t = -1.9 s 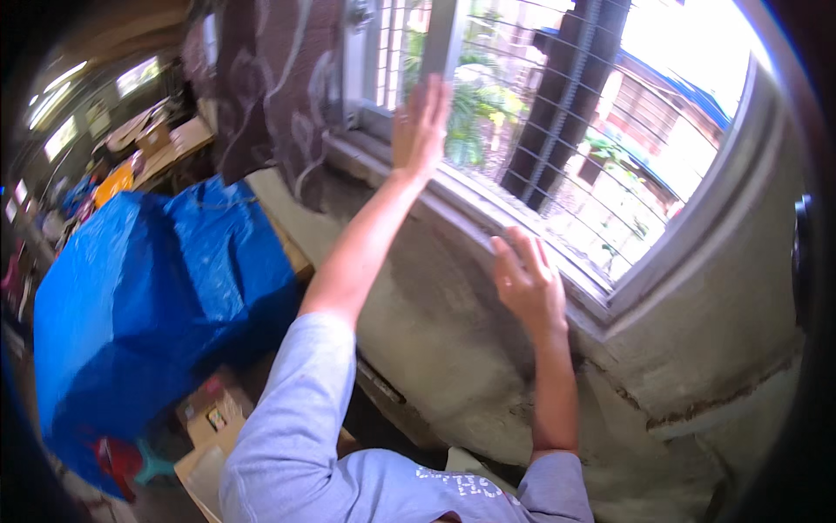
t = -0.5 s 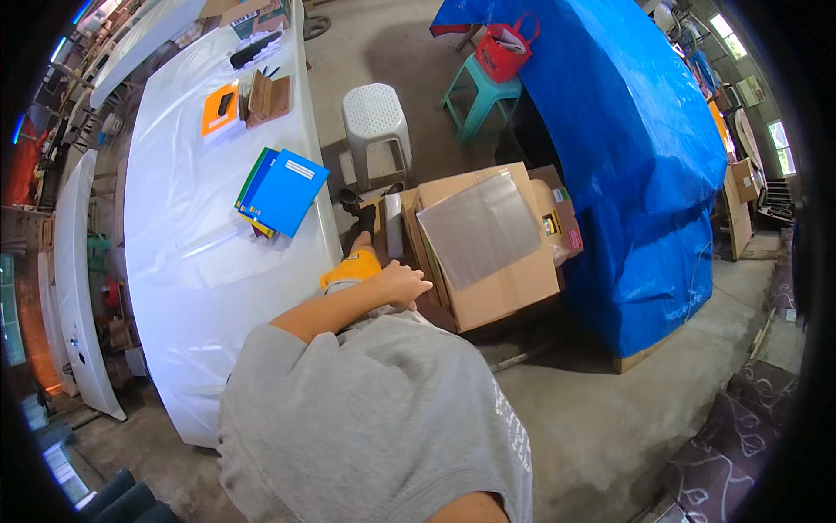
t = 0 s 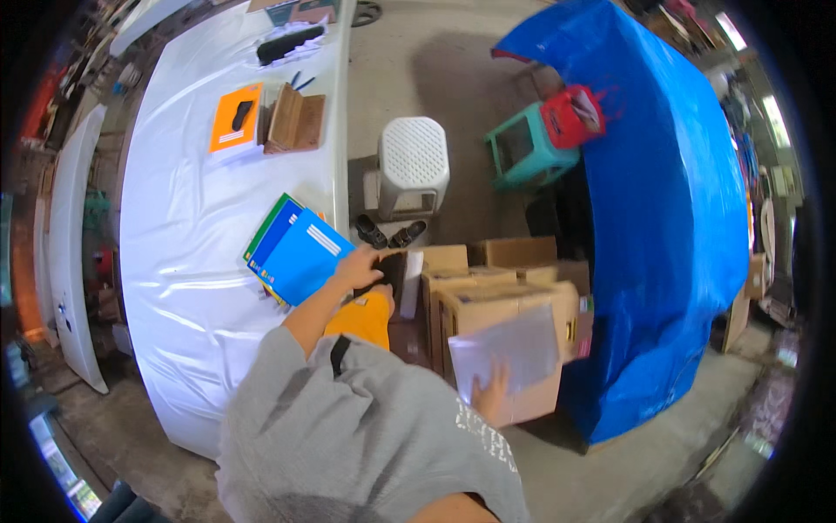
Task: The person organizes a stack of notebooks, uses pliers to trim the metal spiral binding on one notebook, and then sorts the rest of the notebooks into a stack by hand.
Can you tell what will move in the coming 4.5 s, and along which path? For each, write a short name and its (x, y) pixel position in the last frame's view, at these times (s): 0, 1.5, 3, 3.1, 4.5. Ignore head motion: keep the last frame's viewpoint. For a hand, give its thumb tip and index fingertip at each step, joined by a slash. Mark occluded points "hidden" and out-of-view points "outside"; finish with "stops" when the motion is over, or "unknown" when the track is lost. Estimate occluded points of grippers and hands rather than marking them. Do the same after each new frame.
left hand: (381, 277)/(381, 254) (313, 248)/(276, 268) (296, 247)/(255, 264) (296, 247)/(255, 263) (308, 277)/(309, 294)
right hand: (478, 376)/(493, 358) (309, 191)/(294, 184) (295, 184)/(294, 182) (295, 184)/(294, 182) (280, 241)/(277, 228)

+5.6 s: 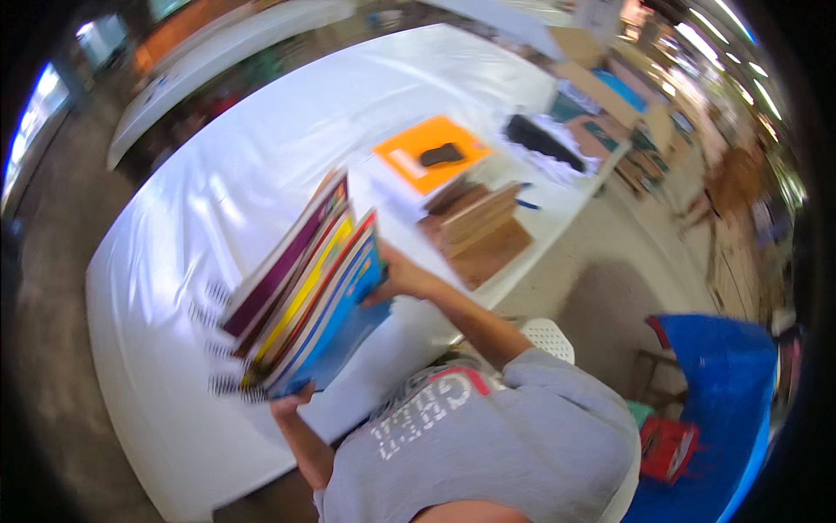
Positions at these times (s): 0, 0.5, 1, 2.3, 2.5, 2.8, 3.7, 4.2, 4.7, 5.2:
stack of spiral notebooks: (303, 298) (316, 310) (308, 315) (313, 327) (295, 332) (296, 324) (304, 337) (296, 336) (290, 337) (290, 302)
left hand: (312, 388)/(288, 359) (306, 372)/(290, 351) (306, 372)/(294, 356) (320, 382)/(315, 371) (307, 383)/(302, 373) (299, 381)/(298, 372) (306, 381)/(301, 370) (301, 377)/(295, 366) (298, 375)/(286, 363) (263, 389)/(190, 358)
right hand: (364, 310)/(345, 251) (368, 315)/(360, 238) (352, 326)/(338, 235) (361, 323)/(358, 251) (350, 327)/(346, 252) (352, 327)/(351, 250) (356, 330)/(337, 272) (350, 331)/(334, 270) (346, 328)/(331, 271) (345, 286)/(332, 265)

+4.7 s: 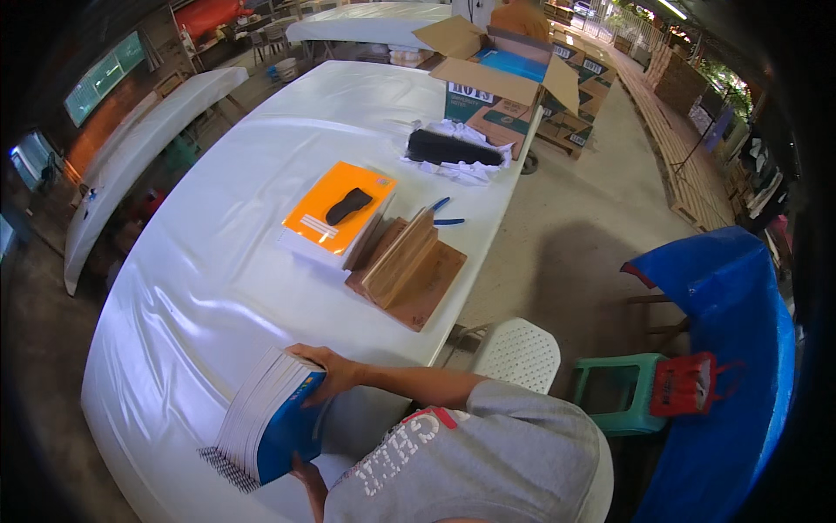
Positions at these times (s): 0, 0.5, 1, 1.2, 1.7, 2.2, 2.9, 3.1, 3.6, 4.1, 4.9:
stack of spiral notebooks: (269, 421) (250, 397) (241, 406) (224, 418) (182, 413) (262, 426) (279, 441) stops
blue-handled pliers: (444, 213) (444, 213) (444, 213) (444, 213) (452, 208) (457, 205) (455, 232) (338, 367) (313, 360) stops
left hand: (292, 450)/(279, 442) (250, 483)/(183, 470) (246, 476)/(231, 455) (240, 483)/(227, 460) (202, 475)/(180, 486) (307, 461)/(292, 468) (323, 476)/(293, 480) stops
right hand: (310, 405)/(279, 357) (291, 371)/(278, 349) (281, 399)/(264, 362) (266, 418)/(246, 377) (396, 241)/(397, 221) (452, 223)/(443, 197) (428, 271)/(426, 242) (343, 358)/(323, 352) (320, 354)/(305, 352) (319, 356)/(304, 351) (326, 355)/(301, 351)

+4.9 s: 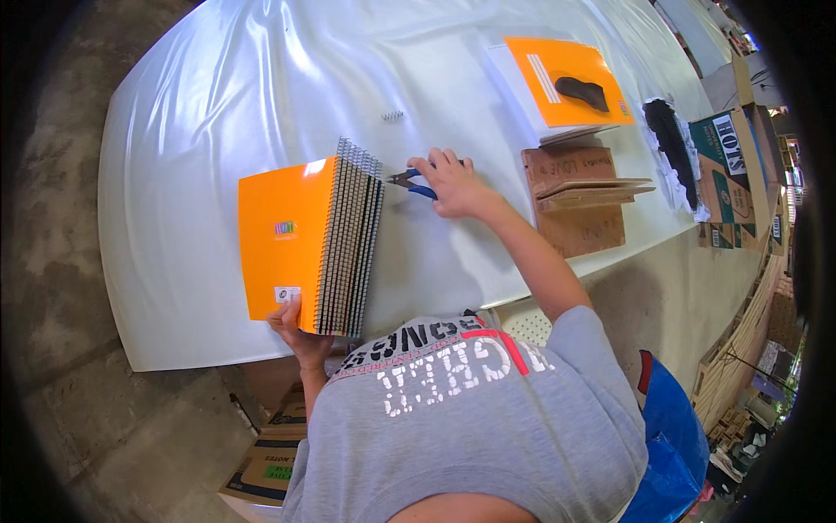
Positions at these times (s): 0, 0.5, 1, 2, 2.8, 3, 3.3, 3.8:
blue-handled pliers: (414, 182) (403, 180) (402, 181) (370, 80) (430, 181) (416, 210) (409, 204) (410, 204)
left hand: (332, 311)/(297, 301) (331, 311)/(296, 300) (330, 312)/(298, 302) (337, 318)/(305, 305) (325, 335)/(290, 312) (322, 331)/(290, 310) (320, 329)/(289, 309) (327, 335)/(290, 310)
right hand: (436, 192)/(414, 168) (426, 183)/(404, 166) (429, 185)/(407, 167) (389, 87)/(378, 75) (446, 198)/(437, 168) (442, 221)/(425, 195) (431, 211)/(416, 191) (432, 213)/(416, 192)

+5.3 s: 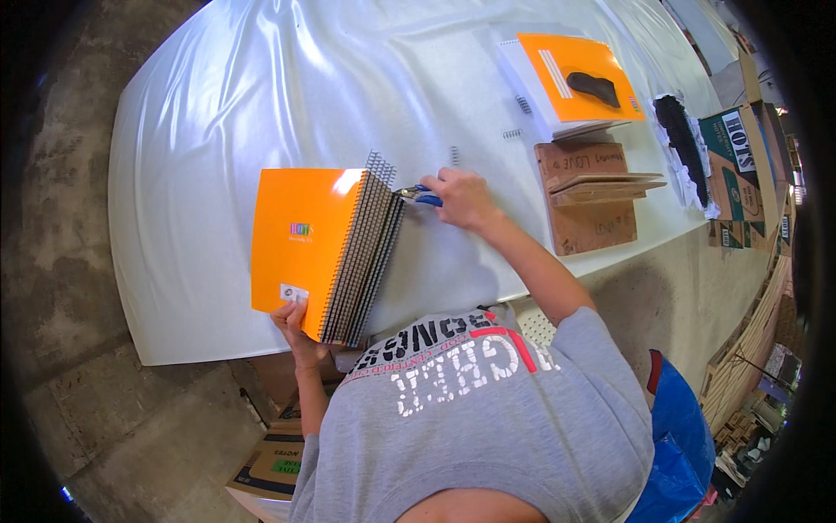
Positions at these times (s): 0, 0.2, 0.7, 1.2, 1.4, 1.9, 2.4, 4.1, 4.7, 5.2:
blue-handled pliers: (419, 195) (421, 188) (416, 192) (417, 189) (415, 192) (417, 184) (413, 187) (406, 183) stops
right hand: (438, 203)/(427, 185) (437, 198)/(427, 175) (431, 204)/(420, 183) (432, 199)/(420, 178) (432, 200)/(420, 182) (434, 194)/(423, 170) (429, 195)/(417, 177) (421, 189)/(410, 173) (420, 189)/(409, 164) (415, 187)/(408, 173)

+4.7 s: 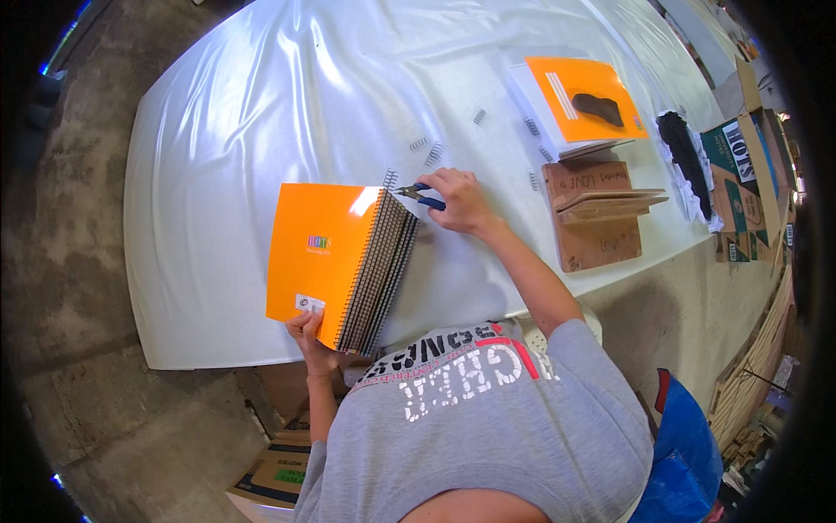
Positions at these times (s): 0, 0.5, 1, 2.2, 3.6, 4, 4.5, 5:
stack of spiral notebooks: (340, 263) (340, 261) (340, 262) (337, 264) (295, 259) (352, 270) (363, 294) (364, 287)
blue-handled pliers: (419, 195) (419, 197) (414, 192) (473, 250) (473, 250) (473, 250) (472, 249) (485, 234)
left hand: (345, 333)/(320, 314) (350, 335)/(320, 313) (348, 334)/(321, 314) (344, 336)/(317, 316) (260, 310)/(252, 295) (299, 285)/(290, 268) (271, 296)/(274, 276) (284, 281)/(278, 262)
right hand: (433, 207)/(423, 183) (429, 205)/(422, 191) (429, 204)/(420, 182) (486, 181)/(511, 153) (366, 248)/(330, 202) (404, 313)/(406, 255) (477, 277)/(478, 234) (496, 223)/(466, 217)

